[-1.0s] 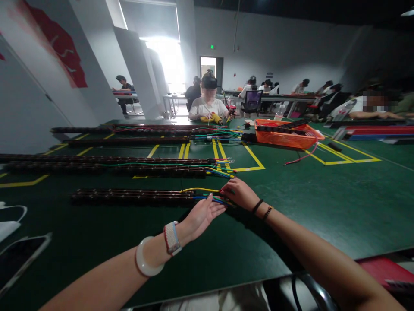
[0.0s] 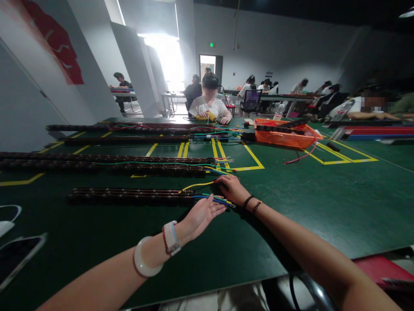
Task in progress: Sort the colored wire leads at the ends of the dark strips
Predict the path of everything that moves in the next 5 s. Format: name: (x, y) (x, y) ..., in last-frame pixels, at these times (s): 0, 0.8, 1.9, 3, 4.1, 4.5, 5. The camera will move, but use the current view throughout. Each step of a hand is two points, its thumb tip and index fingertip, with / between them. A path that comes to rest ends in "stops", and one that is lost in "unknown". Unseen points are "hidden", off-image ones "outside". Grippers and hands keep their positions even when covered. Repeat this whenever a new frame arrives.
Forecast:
short dark strip bundle with colored leads: (136, 196) (136, 196) (136, 196) (137, 195) (136, 196) (136, 196) (165, 175)
left hand: (215, 196)/(220, 199) (214, 196)/(219, 198) (212, 195)/(221, 200) (218, 199)/(224, 210) (219, 199)/(224, 211) (222, 200)/(227, 215) (221, 200)/(227, 215)
right hand: (221, 187)/(215, 184) (225, 199)/(232, 200) (223, 195)/(224, 192) (221, 205)/(221, 207) (216, 198)/(213, 182) (210, 198)/(212, 197) (227, 175)/(228, 179)

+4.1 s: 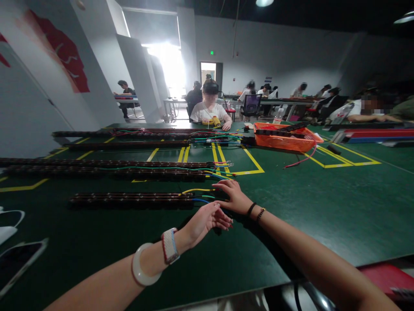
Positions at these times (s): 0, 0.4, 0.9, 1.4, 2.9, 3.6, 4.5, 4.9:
short dark strip bundle with colored leads: (136, 200) (136, 200) (165, 180) (150, 186) (158, 171) stops
long dark strip bundle with colored leads: (118, 164) (118, 164) (118, 164) (118, 164) (112, 158) (108, 149) (103, 176) (97, 173)
left hand: (218, 203)/(224, 215) (221, 204)/(226, 220) (220, 205)/(227, 220) (223, 207)/(230, 220) (227, 214)/(232, 224) (172, 177)/(192, 174) (123, 171)/(140, 163) (133, 168)/(141, 164)
right hand: (216, 203)/(213, 187) (210, 202)/(212, 201) (227, 179)/(228, 183) (206, 202)/(196, 195) (217, 156)/(218, 153) (214, 125)/(215, 123) (223, 182)/(222, 183) (232, 177)/(232, 176)

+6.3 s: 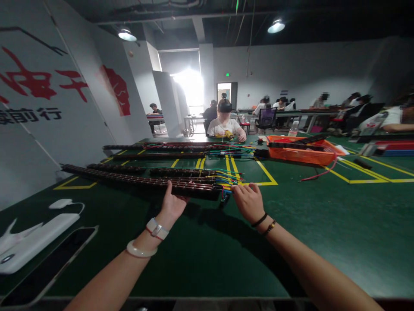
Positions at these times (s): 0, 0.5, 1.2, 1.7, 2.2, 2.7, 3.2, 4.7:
long dark strip bundle with colored leads: (144, 181) (142, 187) (139, 187) (138, 188) (145, 186) (145, 186) (150, 187) (150, 187)
left hand: (172, 181)/(183, 179) (163, 185)/(174, 183) (181, 195)/(184, 201) (233, 219)/(245, 228) (239, 204)/(248, 206) (231, 203)/(239, 203) (231, 203)/(241, 204) (234, 199)/(243, 201)
right hand: (234, 191)/(232, 190) (229, 198)/(227, 197) (231, 195)/(231, 195) (228, 204)/(229, 201) (233, 204)/(230, 204) (232, 204)/(231, 203) (232, 205)/(235, 205) (240, 202)/(242, 205)

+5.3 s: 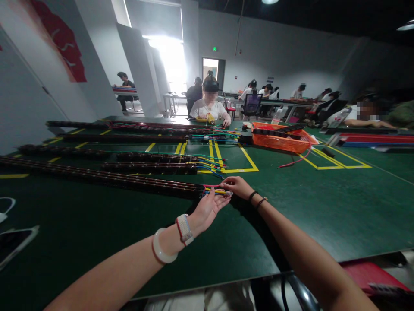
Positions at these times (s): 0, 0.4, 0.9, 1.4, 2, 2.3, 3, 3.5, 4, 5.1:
left hand: (216, 188)/(225, 190) (214, 187)/(223, 189) (215, 189)/(224, 191) (215, 188)/(224, 192) (215, 187)/(224, 191) (216, 189)/(226, 192) (233, 200)/(237, 212) (234, 201)/(237, 213) (224, 191)/(232, 197) (212, 186)/(225, 191)
right hand: (219, 186)/(221, 187) (225, 193)/(234, 195) (223, 187)/(229, 189) (224, 186)/(231, 188) (223, 193)/(232, 194) (223, 190)/(232, 194) (227, 181)/(235, 187) (215, 193)/(216, 189) (217, 191)/(221, 192) (225, 194)/(228, 194)

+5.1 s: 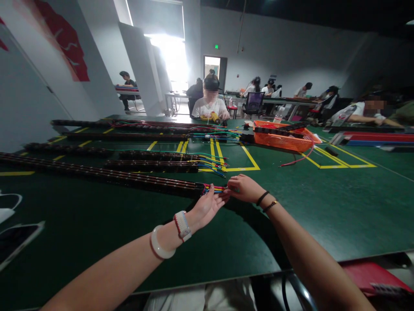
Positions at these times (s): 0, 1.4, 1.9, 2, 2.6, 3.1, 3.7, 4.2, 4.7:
left hand: (213, 184)/(226, 190) (216, 187)/(226, 187) (218, 188)/(228, 191) (218, 189)/(229, 192) (218, 190)/(229, 197) (218, 190)/(228, 198) (233, 198)/(236, 214) (232, 197)/(235, 212) (227, 193)/(230, 202)
right hand: (226, 193)/(229, 192) (228, 187)/(237, 194) (226, 186)/(231, 191) (225, 185)/(230, 190) (227, 185)/(234, 193) (226, 193)/(233, 200) (222, 193)/(235, 199) (224, 184)/(226, 177) (218, 191)/(219, 190)

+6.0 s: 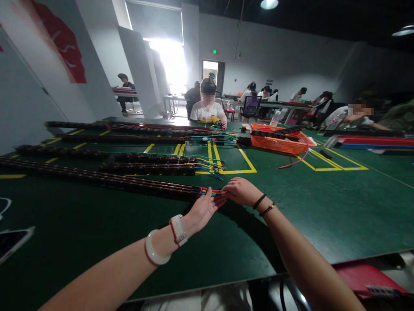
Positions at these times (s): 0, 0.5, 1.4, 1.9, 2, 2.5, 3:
left hand: (213, 189)/(221, 192) (214, 190)/(223, 194) (214, 189)/(224, 193) (216, 191)/(227, 199) (215, 192)/(227, 200) (216, 191)/(225, 197) (231, 203)/(234, 219)
right hand: (223, 195)/(223, 195) (218, 182)/(220, 185) (221, 192)/(230, 196) (219, 187)/(227, 190) (220, 189)/(228, 193) (222, 197)/(230, 206) (220, 195)/(230, 204)

